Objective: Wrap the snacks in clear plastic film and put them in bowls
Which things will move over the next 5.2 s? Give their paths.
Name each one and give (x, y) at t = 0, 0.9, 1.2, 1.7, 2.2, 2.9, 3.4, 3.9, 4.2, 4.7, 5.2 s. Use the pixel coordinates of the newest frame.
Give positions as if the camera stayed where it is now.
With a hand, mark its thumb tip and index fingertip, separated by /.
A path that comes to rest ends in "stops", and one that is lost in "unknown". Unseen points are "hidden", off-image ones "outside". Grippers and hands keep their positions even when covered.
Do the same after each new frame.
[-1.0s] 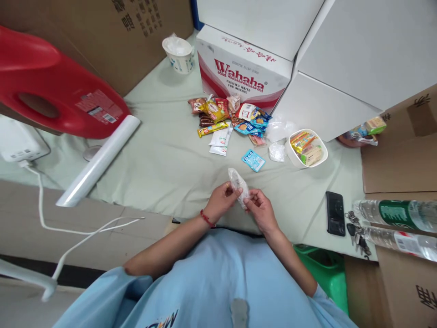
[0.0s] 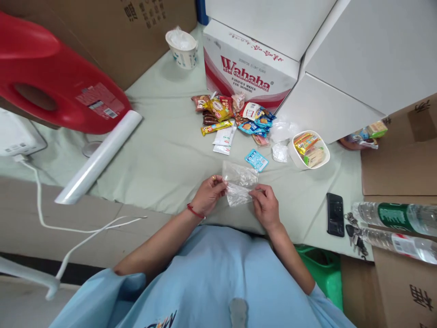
clear plastic film sheet: (239, 183) (242, 193) (244, 193) (242, 190) (239, 191) (238, 194) (236, 189) (219, 196) (231, 200) (230, 199) (221, 196)
left hand: (231, 182)/(224, 182) (229, 187)/(228, 190) (209, 163)/(209, 167) (198, 168)/(197, 167) (211, 189)/(212, 189) (245, 190)/(243, 190) (231, 187)/(232, 185) (169, 187)/(172, 181) (210, 184)/(216, 181) (214, 183)/(220, 170) (211, 183)/(217, 169)
right hand: (256, 197)/(247, 194) (263, 203)/(255, 204) (271, 204)/(262, 206) (287, 200)/(279, 195) (254, 177)/(254, 175) (257, 191)/(253, 191) (253, 187)/(255, 191) (260, 182)/(262, 187) (264, 185)/(265, 191) (260, 177)/(258, 180) (233, 120)/(238, 114)

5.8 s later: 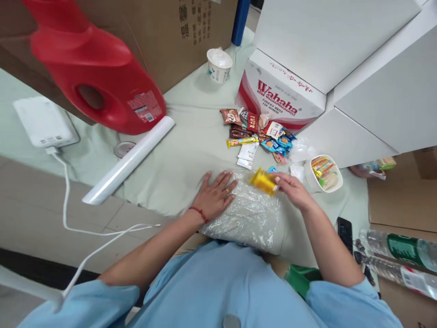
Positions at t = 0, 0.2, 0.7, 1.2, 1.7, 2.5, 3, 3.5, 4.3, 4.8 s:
clear plastic film sheet: (247, 212) (247, 212) (247, 212) (247, 212) (247, 212) (246, 193) (244, 194) (232, 197) (255, 205) (236, 193)
yellow snack packet: (264, 181) (244, 198) (256, 198) (241, 201) (242, 202) (242, 202) (242, 202) (240, 199) (247, 202) (232, 192)
left hand: (233, 195)/(239, 181) (232, 194)/(239, 181) (233, 193)/(237, 179) (226, 194)/(233, 179) (210, 229)/(224, 209) (218, 188)/(215, 194) (218, 188)/(214, 179) (215, 184)/(214, 178) (240, 211)/(249, 200) (233, 218)/(243, 208)
right hand: (273, 178)/(265, 176) (259, 191)/(253, 195) (263, 209)/(258, 195) (253, 217)/(252, 201) (275, 234)/(269, 233) (282, 195)/(279, 198) (252, 179)/(252, 171) (244, 217)/(232, 214) (265, 213)/(268, 206) (237, 189)/(238, 188)

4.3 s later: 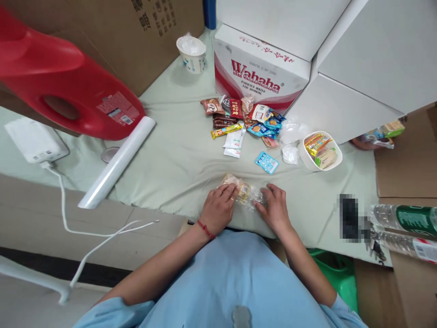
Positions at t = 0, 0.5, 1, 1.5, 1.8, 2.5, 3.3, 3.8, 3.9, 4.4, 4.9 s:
clear plastic film sheet: (244, 192) (223, 183) (236, 174) (299, 157) (323, 151) (326, 152) stops
yellow snack packet: (240, 191) (224, 183) (235, 174) (297, 158) (322, 152) (325, 152) (329, 153) stops
clear plastic film sheet: (290, 133) (290, 133) (290, 133) (290, 133) (290, 133) (290, 130) (258, 186) (254, 189) (262, 182) (260, 190) (262, 192)
folded plastic film piece: hidden hidden hidden hidden hidden hidden (296, 177) (306, 149) stops
left hand: (232, 201)/(240, 188) (224, 208)/(234, 197) (205, 195)/(209, 189) (211, 196)/(215, 190) (210, 196)/(215, 190) (209, 196)/(215, 192) (249, 185)/(243, 186) (251, 184)/(245, 187) (256, 190)/(250, 187) (246, 188)/(239, 189) (254, 200)/(247, 190)
right hand: (258, 200)/(261, 192) (226, 179)/(228, 178) (241, 180)/(240, 174) unknown

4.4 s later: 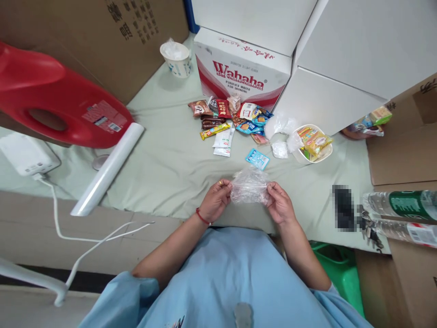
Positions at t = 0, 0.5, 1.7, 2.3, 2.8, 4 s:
clear plastic film sheet: (249, 187) (252, 188) (223, 178) (219, 176) (227, 195) (231, 182)
left hand: (234, 185)/(229, 187) (242, 196)/(236, 187) (189, 172)/(184, 176) (197, 186)/(197, 185) (206, 185)/(205, 187) (210, 192)/(211, 187)
right hand: (268, 186)/(269, 189) (267, 187)/(269, 189) (272, 194)/(272, 192) (239, 174)/(240, 169) (248, 227)/(239, 226) (235, 205)/(228, 202)

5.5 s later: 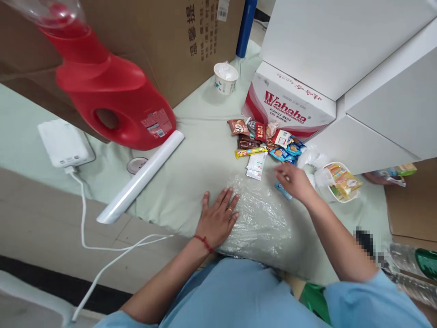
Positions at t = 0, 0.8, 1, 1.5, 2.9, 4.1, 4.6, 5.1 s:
clear plastic film sheet: (256, 217) (256, 217) (256, 217) (256, 217) (258, 215) (243, 206) (251, 214) (261, 219)
brown snack packet: (238, 127) (262, 209) (260, 215) (259, 215) (259, 221) (253, 217) (251, 218) (256, 220)
left hand: (237, 214)/(241, 197) (237, 213)/(242, 196) (238, 213)/(242, 196) (238, 214)/(241, 196) (239, 205)/(237, 206) (252, 230)/(258, 227) (233, 190)/(225, 183) (254, 225)/(255, 220)
right hand: (274, 174)/(270, 171) (274, 200)/(268, 202) (267, 217)/(267, 202) (258, 223)/(257, 206) (279, 253)/(274, 251) (262, 222)/(252, 213) (255, 231)/(243, 222) (255, 232)/(245, 226)

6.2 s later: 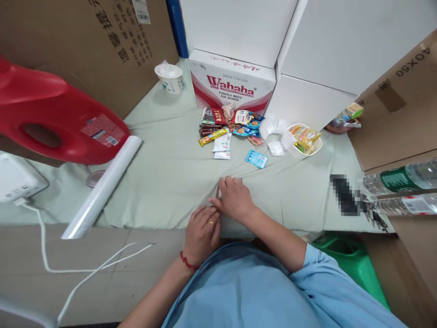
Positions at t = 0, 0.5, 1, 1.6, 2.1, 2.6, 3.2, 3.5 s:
clear plastic film sheet: (221, 192) (261, 168) (282, 148) (296, 135) (301, 134) (305, 137) stops
brown snack packet: (221, 192) (262, 168) (281, 149) (296, 135) (301, 134) (305, 137) stops
folded plastic film piece: (287, 139) (287, 139) (287, 139) (287, 139) (287, 139) (287, 139) (279, 159) (277, 162)
folded plastic film piece: (275, 148) (275, 148) (275, 148) (275, 148) (275, 148) (275, 148) (268, 170) (246, 197)
left hand: (218, 218)/(226, 213) (206, 207)/(210, 204) (207, 208)/(212, 204) (206, 209)/(212, 204) (206, 210)/(212, 204) (206, 210)/(212, 204) (218, 204)/(222, 203) (246, 202)/(243, 206)
right hand: (211, 196)/(220, 185) (272, 165)/(267, 158) unknown

